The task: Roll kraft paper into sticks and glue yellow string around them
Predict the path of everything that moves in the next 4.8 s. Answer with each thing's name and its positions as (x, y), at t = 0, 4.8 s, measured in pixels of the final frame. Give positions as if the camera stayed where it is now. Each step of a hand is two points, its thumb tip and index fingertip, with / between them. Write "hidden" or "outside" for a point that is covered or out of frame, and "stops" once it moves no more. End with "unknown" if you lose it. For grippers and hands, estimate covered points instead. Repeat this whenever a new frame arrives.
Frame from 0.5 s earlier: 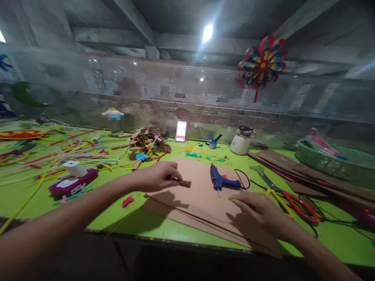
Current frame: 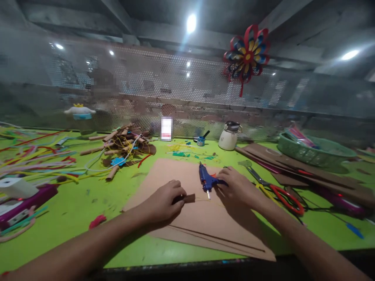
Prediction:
small dark brown folded paper strip: (184, 200) (183, 192)
thin yellow string: (202, 201) (209, 193)
left hand: (184, 201)/(185, 203) (187, 191)/(186, 194)
right hand: (220, 185)/(217, 184) (266, 165)/(265, 169)

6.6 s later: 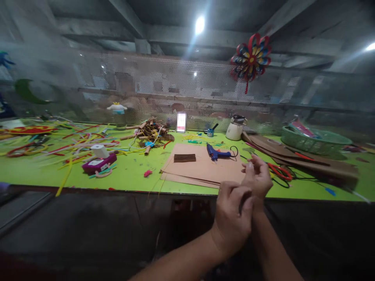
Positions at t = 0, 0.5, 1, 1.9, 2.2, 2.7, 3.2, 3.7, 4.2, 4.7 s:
small dark brown folded paper strip: (185, 158) (185, 158) (185, 158) (187, 157) (184, 160) (147, 134) (167, 131) (191, 158) (180, 134) (192, 153)
blue hot glue gun: (216, 154) (216, 154) (216, 154) (216, 154) (213, 155) (235, 136) (224, 135) (222, 146) (226, 144) (226, 144)
long kraft paper sheet: (296, 157) (296, 157) (296, 157) (296, 157) (296, 157) (296, 157) (296, 157) (296, 157) (285, 146) (276, 137)
thin yellow string: (161, 178) (161, 178) hidden hidden hidden hidden hidden (201, 158) (186, 151) (201, 153)
left hand: (248, 200)/(252, 191) (256, 221)/(266, 214) (260, 241)/(276, 229) (187, 161)/(190, 158) (182, 161)/(183, 156) (151, 134)/(153, 134) (176, 135)/(175, 135) (195, 153)/(193, 156) (188, 135)/(185, 134) (198, 145)/(194, 148)
right hand: (250, 163)/(252, 156) (255, 170)/(263, 158) (261, 175)/(275, 163) (236, 155)/(232, 152) (225, 157)/(224, 154) (245, 140)/(243, 138) (233, 142)/(232, 139) (228, 154)/(228, 150) unknown

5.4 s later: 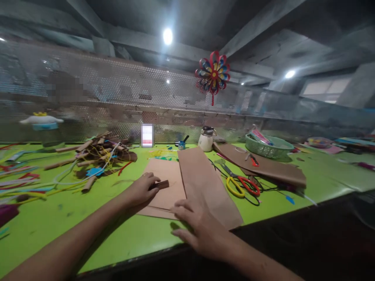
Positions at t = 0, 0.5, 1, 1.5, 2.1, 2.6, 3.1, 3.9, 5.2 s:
small dark brown folded paper strip: (160, 185) (161, 186) (159, 186) (157, 189) (156, 189) (151, 181) (132, 163) (154, 189) (104, 192)
long kraft paper sheet: (204, 183) (204, 187) (200, 190) (199, 195) (200, 200) (192, 198) (178, 200) (175, 200) (183, 189)
thin yellow string: hidden hidden (172, 185) (172, 187) (167, 187) (163, 182) (139, 173) (170, 190) (82, 242)
left hand: (159, 187)/(161, 184) (157, 189)/(162, 185) (155, 189)/(156, 190) (153, 192)/(158, 188) (151, 192)/(154, 192) (147, 184)/(150, 184) (133, 167)/(132, 166) (147, 193)/(151, 192) (101, 195)/(104, 192)
right hand: (176, 234)/(170, 212) (231, 183)/(224, 171) (217, 190)/(209, 188) (218, 195)/(209, 192) (219, 203)/(210, 198) (208, 198)/(202, 195) (195, 196)/(188, 191) (189, 190)/(187, 193) (194, 175)/(199, 180)

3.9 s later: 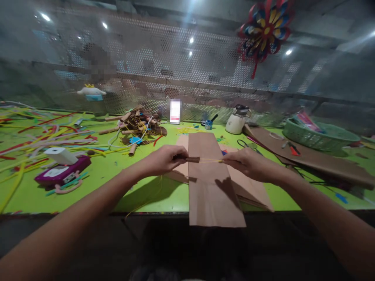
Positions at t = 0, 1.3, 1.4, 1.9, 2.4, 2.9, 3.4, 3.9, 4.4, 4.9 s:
small dark brown folded paper strip: (189, 159) (142, 156) (143, 156) (137, 158) stops
long kraft paper sheet: (210, 172) (215, 163) (220, 159) (235, 159) (223, 203) (221, 196) (222, 211) (230, 213) (236, 216) (201, 160)
thin yellow string: (208, 161) (134, 190) (134, 190) (132, 195) (131, 200) (131, 200) (131, 200) (131, 200) (131, 200) hidden
left hand: (184, 161)/(187, 161) (142, 158)/(143, 156) (148, 154)/(152, 145) (216, 176)/(227, 170) (205, 220)/(209, 205) (207, 248)/(208, 244) (209, 250)/(204, 235) (214, 270)/(212, 247) (210, 276)/(210, 271) unknown
right hand: (226, 164)/(222, 167) (228, 151)/(232, 158) (235, 148)/(238, 154) (254, 149)/(255, 156) (254, 195)/(246, 192) (257, 255)/(248, 239) (243, 240)/(253, 260) (255, 251)/(250, 244) (265, 264)/(256, 249) (225, 200)/(216, 198)

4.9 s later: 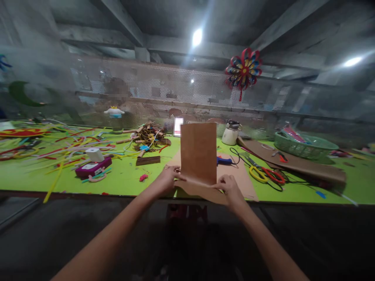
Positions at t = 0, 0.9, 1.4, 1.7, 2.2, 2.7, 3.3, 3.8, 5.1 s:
long kraft paper sheet: (199, 160) (199, 169) (198, 167) (195, 175) (195, 173) (198, 171) (196, 167) stops
right hand: (218, 191)/(210, 189) (212, 178)/(218, 188) (211, 173)/(215, 182) (211, 176)/(214, 183) (209, 174)/(211, 176) (207, 172)/(209, 172) (192, 180)/(190, 172) (190, 184)/(189, 175) (198, 187)/(193, 177)

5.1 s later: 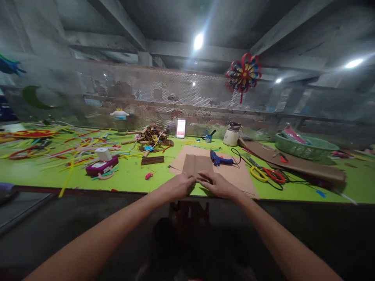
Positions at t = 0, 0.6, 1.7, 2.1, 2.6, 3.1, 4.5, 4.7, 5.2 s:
red and black utility knife: (283, 158) (283, 158) (283, 158) (283, 158) (281, 159) (280, 161) (233, 184) (234, 187) (233, 187)
left hand: (194, 187)/(198, 184) (197, 189)/(195, 189) (182, 180)/(184, 181) (203, 168)/(201, 170) (199, 165)/(201, 166) (201, 165)/(203, 166) (204, 170)/(207, 169) (204, 170)/(208, 169) (205, 172)/(211, 169)
right hand: (201, 184)/(196, 175) (208, 190)/(201, 184) (216, 192)/(214, 183) (222, 185)/(218, 180) unknown

